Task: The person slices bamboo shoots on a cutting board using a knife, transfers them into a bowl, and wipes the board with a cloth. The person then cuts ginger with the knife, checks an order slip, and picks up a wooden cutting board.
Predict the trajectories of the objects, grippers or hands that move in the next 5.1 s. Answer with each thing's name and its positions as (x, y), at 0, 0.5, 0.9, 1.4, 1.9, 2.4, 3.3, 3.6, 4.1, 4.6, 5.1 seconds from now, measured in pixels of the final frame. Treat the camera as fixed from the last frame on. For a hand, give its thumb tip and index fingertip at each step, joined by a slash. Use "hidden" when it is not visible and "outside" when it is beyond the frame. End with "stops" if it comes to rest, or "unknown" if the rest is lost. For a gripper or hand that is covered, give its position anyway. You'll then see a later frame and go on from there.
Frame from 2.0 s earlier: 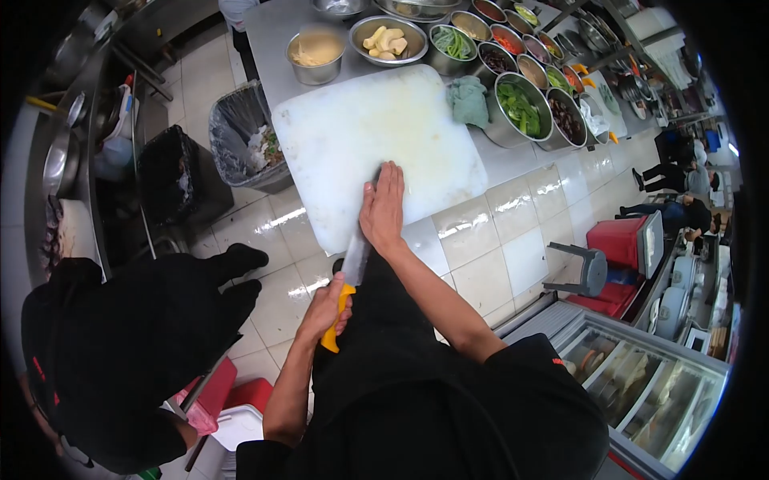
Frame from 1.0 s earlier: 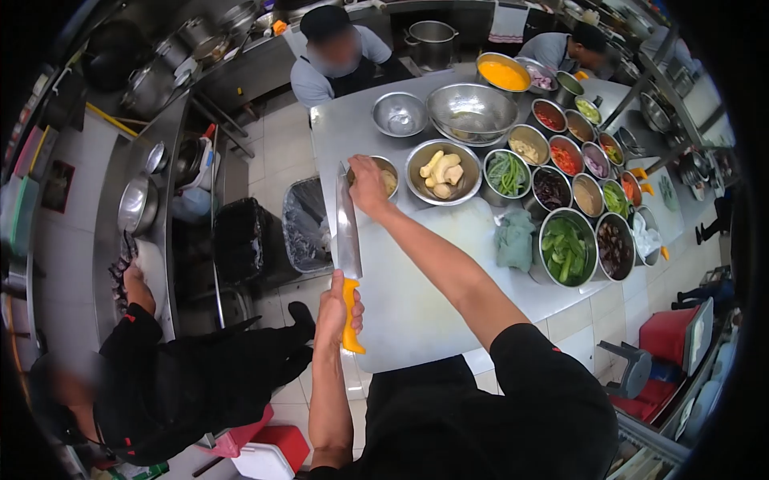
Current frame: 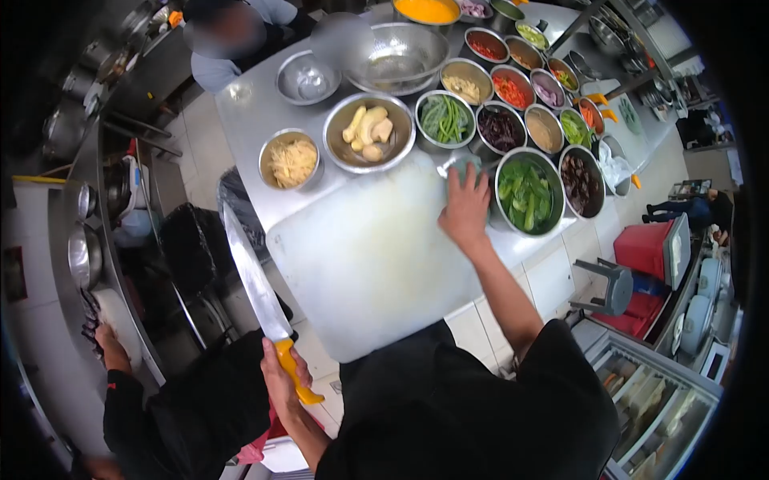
large yellow-handled chef's knife: (267, 306) (248, 309) (243, 328) (240, 321) (265, 351) (321, 293) (371, 256) stops
green cloth: (463, 172) (437, 226) (329, 332) (296, 285) (242, 268) (478, 202) (476, 224) stops
large peeled ginger piece: hidden hidden hidden hidden hidden hidden hidden hidden hidden (379, 139) (398, 154)
small peeled ginger piece: hidden hidden hidden hidden hidden hidden (359, 119) (361, 103) (363, 125) stops
left hand: (260, 339)/(294, 354) (236, 344)/(265, 362) (229, 352)/(257, 366) (226, 346)/(253, 357) (252, 383)/(276, 400) (311, 350)/(301, 356) unknown
right hand: (453, 202)/(451, 175) (428, 260)/(424, 240) (327, 363)/(319, 357) (299, 290)/(296, 267) (250, 256)/(252, 236) (457, 197)/(471, 174) (374, 132)/(359, 121) (377, 111)/(367, 99) (386, 143)/(382, 131) (378, 151)/(380, 116) (406, 164)/(400, 128)

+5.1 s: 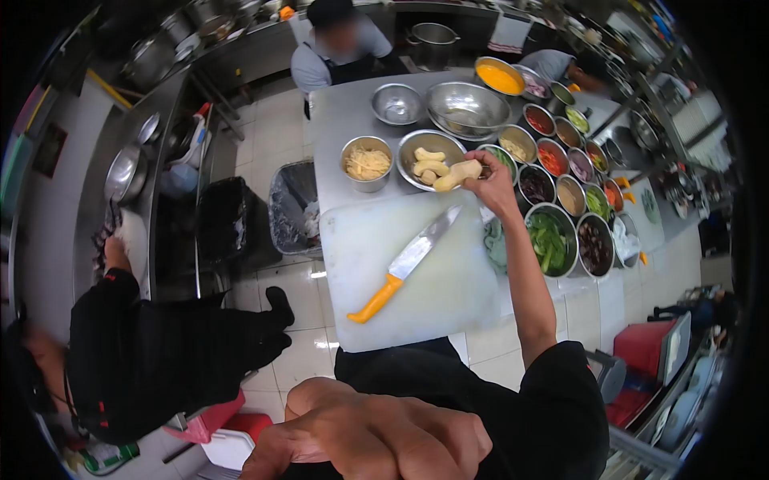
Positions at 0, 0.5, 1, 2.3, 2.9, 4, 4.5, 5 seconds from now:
large yellow-handled chef's knife: (406, 262) (406, 262) (406, 262) (361, 293) (385, 282) (437, 268) (364, 262) (419, 268)
green cloth: (495, 245) (495, 245) (495, 245) (495, 245) (509, 245) (483, 249) (504, 231) (503, 245)
large peeled ginger piece: (458, 175) (448, 263) (433, 297) stops
left hand: outside (188, 478)/outside (367, 319)/(354, 307) (346, 334)/(334, 335) (367, 328)/(359, 335) (417, 285)/(414, 320) (348, 297)/(332, 299) (431, 301)/(420, 300)
right hand: (462, 184)/(464, 158) (454, 277)/(467, 240) (445, 300)/(457, 281) (474, 300)/(477, 294) (489, 252)/(503, 233) (510, 246)/(497, 233) (493, 231)/(522, 220) (515, 385)/(520, 380)

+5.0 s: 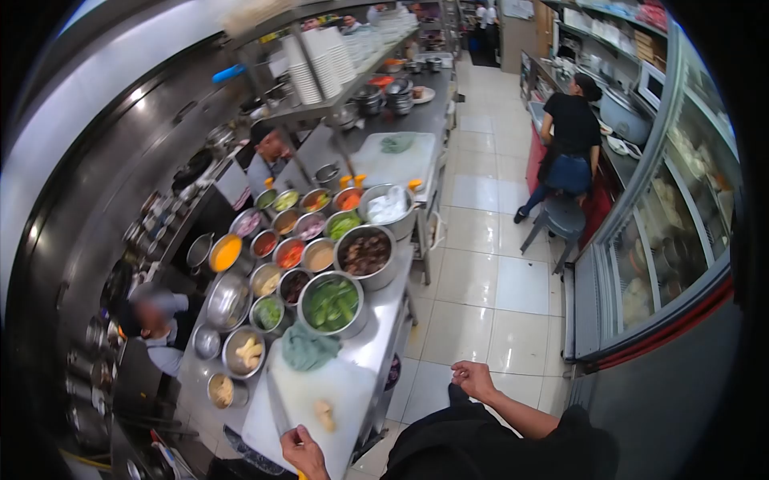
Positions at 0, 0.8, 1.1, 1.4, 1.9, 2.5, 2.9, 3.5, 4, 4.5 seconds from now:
white paper order slip: hidden hidden hidden hidden hidden (397, 7) (397, 7) (397, 7) (396, 8) (423, 28)
left hand: (298, 426)/(297, 431) (467, 299)/(455, 308) (481, 212)/(472, 219) (495, 164)/(486, 171) (479, 135)/(473, 144) (457, 64)/(454, 67) (463, 82)/(460, 88) (428, 45)/(421, 45) (396, 10)/(391, 10) (425, 31)/(423, 31)
right hand: (453, 377)/(452, 369) (493, 249)/(497, 248) (537, 318)/(544, 322) (539, 282)/(543, 288) (483, 157)/(484, 161) (504, 153)/(509, 159) (505, 143)/(508, 145) (476, 109)/(478, 110) (475, 100)/(476, 101) (443, 45)/(439, 47)

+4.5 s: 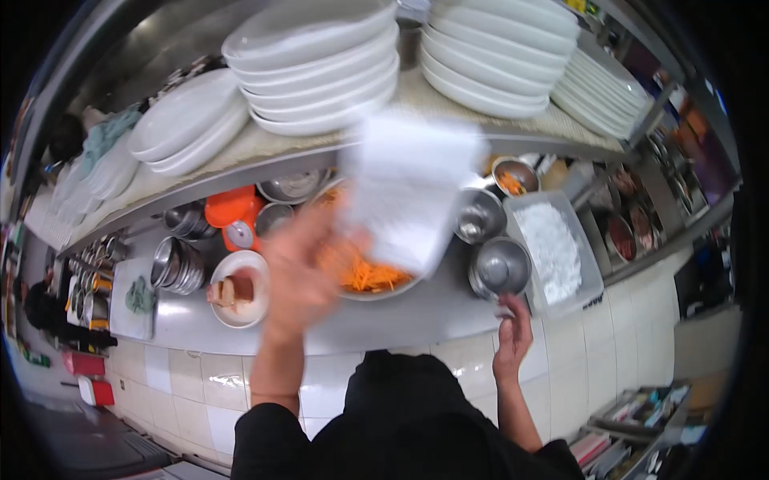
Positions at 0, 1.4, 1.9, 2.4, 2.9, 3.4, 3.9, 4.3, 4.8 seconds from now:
white paper order slip: (408, 192) (648, 204) (644, 93) (635, 75) hidden hidden hidden hidden hidden
smaller yellow-handled knife: hidden (361, 165) (368, 183) (365, 225) (304, 351) (280, 402) (263, 465) outside (181, 443)
left hand: (364, 231)/(362, 214) (365, 141)/(381, 147) (370, 152)/(386, 159) (359, 244)/(369, 242) (321, 398)/(323, 384) (303, 441)/(303, 426) (285, 475)/(280, 463) outside (197, 460)/(197, 452)
right hand: (506, 320)/(508, 296) (651, 204)/(647, 198) (647, 91)/(640, 89) (638, 86)/(630, 81) (628, 81)/(622, 76) (631, 85)/(625, 82) (463, 205)/(473, 182) (253, 461)/(225, 465) (175, 415)/(169, 416)

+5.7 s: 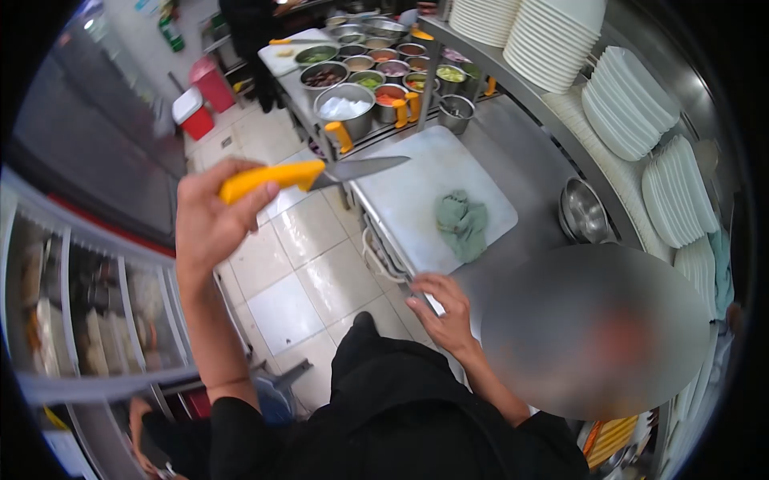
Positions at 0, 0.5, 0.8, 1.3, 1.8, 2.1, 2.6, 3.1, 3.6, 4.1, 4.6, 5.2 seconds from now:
smaller yellow-handled knife: (315, 175) (354, 77) hidden hidden hidden hidden hidden hidden hidden hidden hidden hidden
striped wooden cutting board: (610, 439) (610, 439) (610, 439) (610, 439) (610, 439) (610, 439) (610, 438) (614, 444) (612, 460) outside (449, 475) (310, 401)
left hand: (279, 183)/(267, 172) (342, 58)/(335, 58) (347, 36)/(339, 38) (390, 61)/(375, 53) (568, 423)/(564, 417) (595, 433)/(593, 426) (610, 419)/(607, 414) (622, 426)/(620, 418) (610, 447)/(609, 444) outside outside (320, 441)/(318, 422)
right hand: (411, 300)/(417, 284) (422, 347)/(428, 347) (392, 390)/(388, 400) (382, 411)/(375, 416) (401, 453)/(398, 453) (394, 475)/(390, 474) outside outside outside outside (485, 461)/(479, 445) (455, 239)/(483, 216)

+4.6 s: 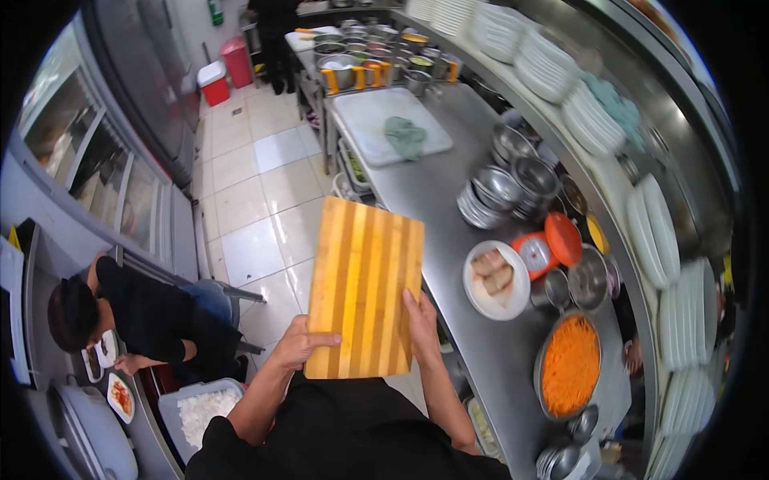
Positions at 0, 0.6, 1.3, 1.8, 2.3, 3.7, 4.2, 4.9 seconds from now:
large yellow-handled chef's knife: hidden hidden (317, 33) (317, 33) (317, 33) (309, 23) (311, 28) (320, 8)
striped wooden cutting board: (364, 289) (258, 185) (279, 108) (251, 82) (242, 77) (254, 34) (289, 19) outside
green cloth: (405, 137) (403, 134) (290, 102) (249, 83) (371, 87) hidden hidden hidden
left hand: (340, 337)/(345, 322) (251, 217)/(256, 211) (273, 124)/(275, 123) (241, 94)/(245, 94) (235, 84)/(237, 86) (242, 37)/(243, 38) (275, 22)/(278, 23) outside/(334, 1)
right hand: (407, 290)/(402, 284) (395, 139)/(420, 131) (293, 103)/(302, 92) (250, 83)/(249, 73) (362, 87)/(378, 75) (291, 27)/(297, 24) (295, 34)/(297, 33) (316, 14)/(323, 11)

